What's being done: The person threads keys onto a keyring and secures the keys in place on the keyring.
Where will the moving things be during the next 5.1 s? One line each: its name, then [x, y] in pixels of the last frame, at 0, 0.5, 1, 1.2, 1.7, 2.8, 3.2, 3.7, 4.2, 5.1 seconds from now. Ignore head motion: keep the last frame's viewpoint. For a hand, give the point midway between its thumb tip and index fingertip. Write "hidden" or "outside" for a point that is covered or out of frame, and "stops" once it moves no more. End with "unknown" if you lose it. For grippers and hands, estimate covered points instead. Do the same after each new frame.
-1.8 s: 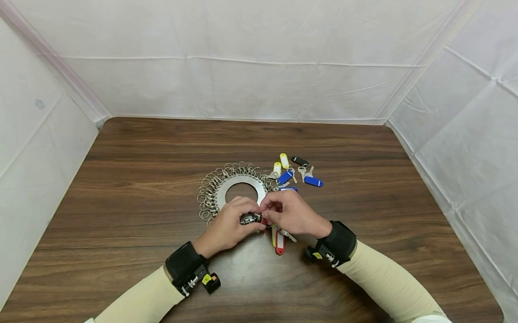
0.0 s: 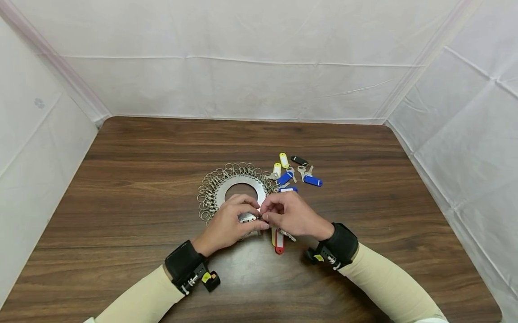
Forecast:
key with red tag: hidden [265, 227] [274, 238] [274, 244] [271, 238] stops
left hand: [257, 222] [244, 220] [243, 237] [244, 238] [246, 237] [251, 216] [253, 228] [256, 221] stops
right hand: [256, 217] [259, 217] [259, 219] [262, 224] [267, 217] [254, 219] [255, 220] [256, 219] [256, 212] [258, 208]

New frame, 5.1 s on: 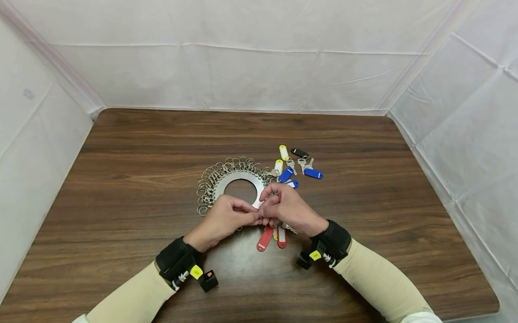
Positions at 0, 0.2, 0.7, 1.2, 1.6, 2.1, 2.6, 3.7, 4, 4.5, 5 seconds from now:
key with blue tag: [312, 172] [312, 172] [312, 172] [309, 172] [306, 171] [294, 176] [267, 214] [263, 223] stops
left hand: [253, 217] [254, 217] [250, 215] [251, 219] [250, 219] [249, 218] [250, 220] [241, 222] stops
right hand: [254, 207] [255, 208] [252, 218] unknown

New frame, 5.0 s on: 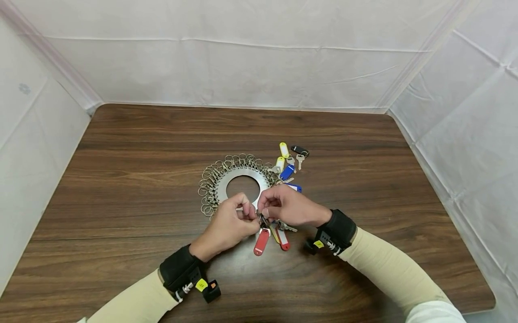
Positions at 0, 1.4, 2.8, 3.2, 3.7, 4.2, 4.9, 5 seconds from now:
left hand: [244, 222] [249, 219] [248, 213] [251, 213] [255, 210] [255, 212] stops
right hand: [255, 214] [259, 210] stops

